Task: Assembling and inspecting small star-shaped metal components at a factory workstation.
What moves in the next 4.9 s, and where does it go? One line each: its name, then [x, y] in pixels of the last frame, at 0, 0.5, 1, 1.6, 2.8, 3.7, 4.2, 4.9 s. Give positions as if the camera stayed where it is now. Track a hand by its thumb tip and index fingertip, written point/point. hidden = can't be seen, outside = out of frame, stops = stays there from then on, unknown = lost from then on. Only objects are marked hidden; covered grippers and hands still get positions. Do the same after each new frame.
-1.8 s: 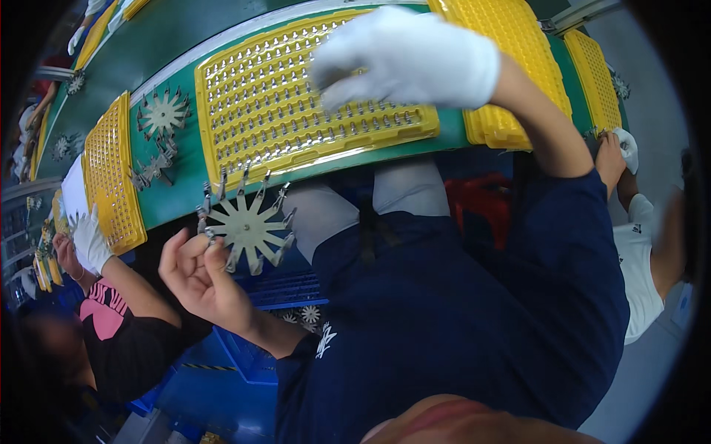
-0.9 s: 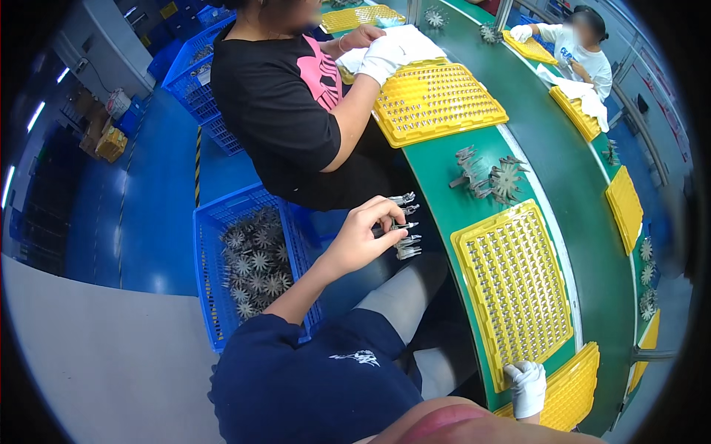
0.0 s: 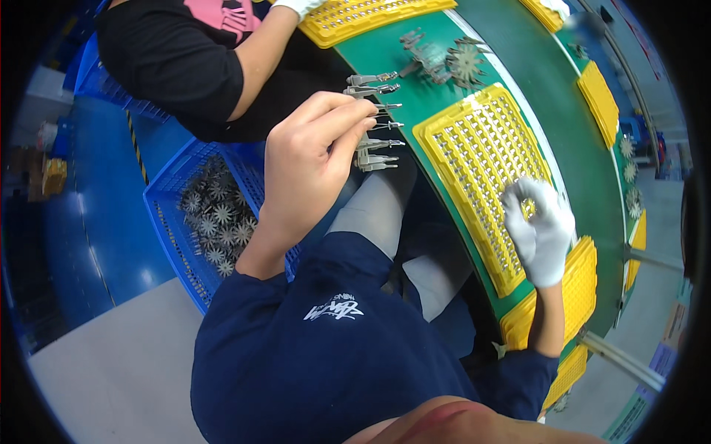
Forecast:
star-shaped metal clip fixture: [372, 122] [404, 149] [415, 157] [427, 173] [364, 149] [367, 134] [376, 166] [392, 167]
small shiny metal part: hidden [421, 131] [436, 142] [443, 175] hidden hidden hidden hidden
left hand: [366, 124]/[369, 110] [398, 146]/[406, 134] [408, 158]/[416, 148] [411, 173]/[426, 164] [340, 127]/[345, 111] [361, 132]/[367, 120] [371, 148]/[377, 137] [394, 164]/[403, 154]
right hand: [506, 201]/[510, 192] [441, 146]/[439, 128] [451, 169]/[453, 150] [459, 182]/[462, 172] [510, 276]/[508, 265] [529, 268]/[532, 258] [434, 166]/[435, 154] [427, 172]/[429, 160]

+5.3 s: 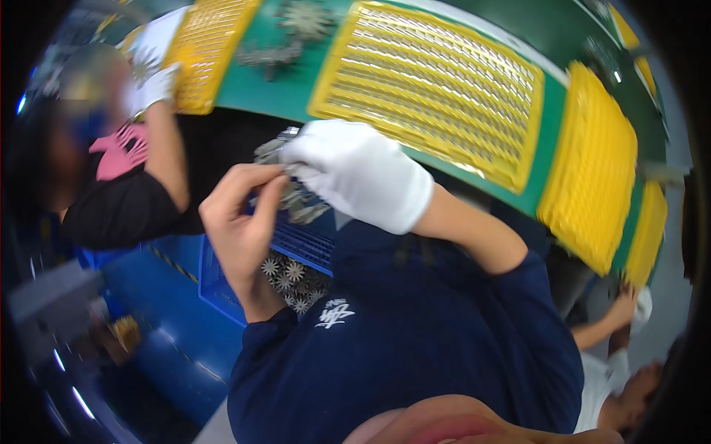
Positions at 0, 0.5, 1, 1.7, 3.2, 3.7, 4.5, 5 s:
star-shaped metal clip fixture: [295, 186] [287, 174] [283, 156] [280, 163] [326, 222] [366, 248] [385, 238] [354, 217]
small shiny metal part: hidden hidden hidden hidden [494, 144] [387, 225] [390, 224] hidden
left hand: [281, 181]/[279, 173] [262, 178]/[247, 153] [285, 169]/[281, 159] [251, 163]/[252, 158] [308, 219]/[291, 196] [362, 240]/[360, 234] [379, 230]/[378, 229] [341, 215]/[340, 208]
right hand: [303, 175]/[299, 166] [506, 156]/[502, 149] [519, 172]/[510, 164] [491, 165]/[484, 158] [496, 149]/[500, 135] [404, 229]/[397, 207] [403, 231]/[397, 215] [502, 154]/[495, 144]

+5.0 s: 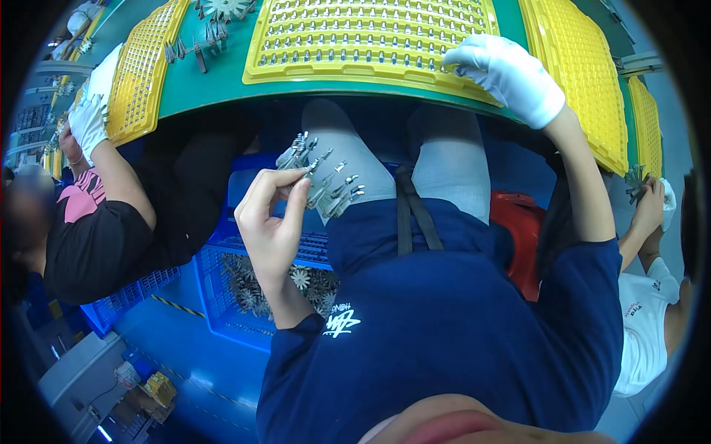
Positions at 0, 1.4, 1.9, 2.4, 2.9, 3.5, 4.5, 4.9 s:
star-shaped metal clip fixture: [320, 181] [298, 162] [293, 159] [279, 150] [288, 160] [286, 170] [246, 188] [235, 198]
small shiny metal part: hidden hidden hidden [403, 92] [297, 144] [285, 151] hidden hidden
left hand: [305, 184]/[300, 175] [294, 168]/[290, 161] [282, 166]/[278, 162] [289, 172]/[263, 159] [285, 171]/[276, 164] [290, 177]/[283, 166] [254, 198]/[233, 197] [230, 202]/[223, 199]
right hand: [461, 69]/[449, 61] [463, 73]/[448, 72] [458, 68]/[445, 66] [412, 98]/[401, 87] [311, 145]/[302, 133] [305, 160]/[286, 146] [447, 65]/[433, 58] [457, 68]/[440, 62]

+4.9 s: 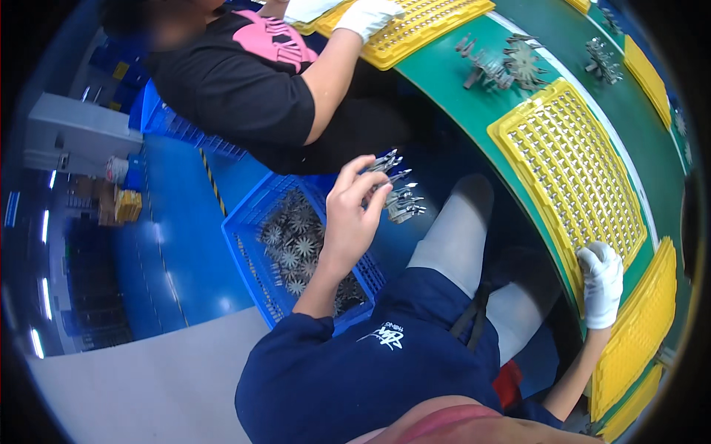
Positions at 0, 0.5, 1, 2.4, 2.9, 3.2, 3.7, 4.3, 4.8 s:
star-shaped metal clip fixture: [394, 191] [393, 180] [417, 202] [553, 124] [628, 93] [625, 104] [624, 101] [612, 72] [612, 72]
small shiny metal part: hidden hidden hidden [598, 193] [562, 227] [559, 230] [559, 232] [569, 239] hidden
left hand: [387, 190]/[385, 182] [384, 174]/[386, 163] [410, 200]/[414, 189] [556, 109]/[557, 99] [626, 76]/[626, 71] [623, 89]/[626, 88] [618, 77]/[623, 78] [364, 218]/[368, 206] [332, 284]/[335, 280]
right hand: [586, 265]/[583, 253] [590, 254]/[594, 241] [447, 195]/[446, 182] [603, 201]/[600, 187] [565, 235]/[566, 223] [563, 238]/[565, 226] [563, 241]/[562, 233] [576, 242]/[574, 236] [605, 291]/[609, 285]

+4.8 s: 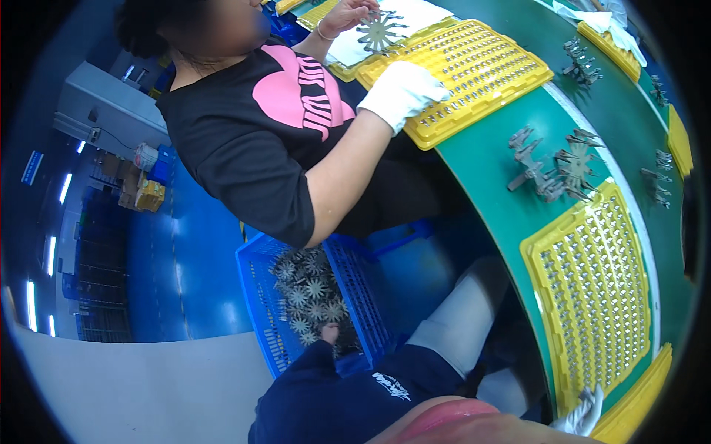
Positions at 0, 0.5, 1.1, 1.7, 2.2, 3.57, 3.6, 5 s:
star-shaped metal clip fixture: hidden hidden hidden hidden hidden [430, 276] [431, 277] [513, 332]
small shiny metal part: hidden hidden hidden hidden hidden [570, 361] [570, 358] [527, 332]
left hand: [336, 328]/[340, 324] [358, 326]/[356, 324] [381, 320]/[378, 319] [389, 316]/[385, 313] [356, 325]/[349, 321] [415, 277]/[418, 266] [423, 277]/[426, 266] [503, 329]/[514, 322]
right hand: [592, 396]/[599, 388] [578, 402]/[589, 395] [576, 414]/[590, 401] [554, 408]/[559, 399] [555, 407]/[560, 399] [571, 368]/[573, 361] [571, 367]/[573, 360] [535, 344]/[538, 334]

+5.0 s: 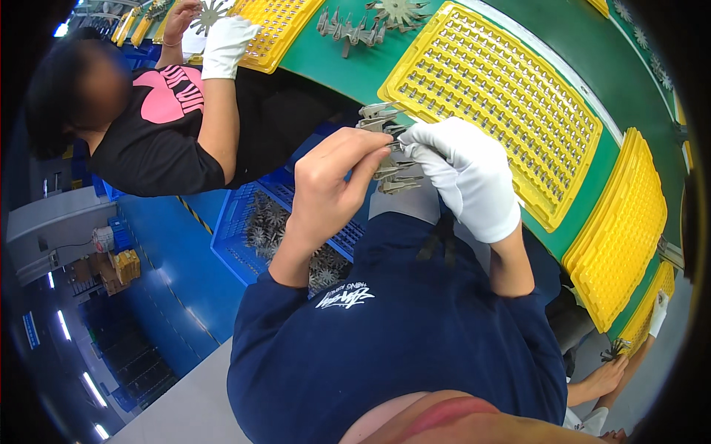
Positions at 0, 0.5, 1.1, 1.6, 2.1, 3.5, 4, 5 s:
star-shaped metal clip fixture: [391, 150] [396, 156] [401, 169] [383, 166] [376, 164] [400, 174] [404, 185] [341, 164]
small shiny metal part: [399, 142] [410, 154] [412, 168] hidden hidden hidden hidden hidden
small shiny metal part: hidden hidden hidden hidden hidden [420, 170] [407, 184] hidden
left hand: [381, 152]/[383, 140] [397, 166]/[401, 156] [406, 181]/[406, 171] [389, 195]/[387, 177] [355, 164]/[360, 158] [399, 179]/[397, 173] [398, 189]/[400, 183] [353, 183]/[338, 173]
right hand: [417, 149]/[412, 139] [422, 160]/[419, 147] [420, 173]/[416, 162] [509, 177]/[509, 161] [527, 181]/[524, 167] [431, 177]/[430, 164] [424, 191]/[415, 176] [510, 179]/[503, 170]

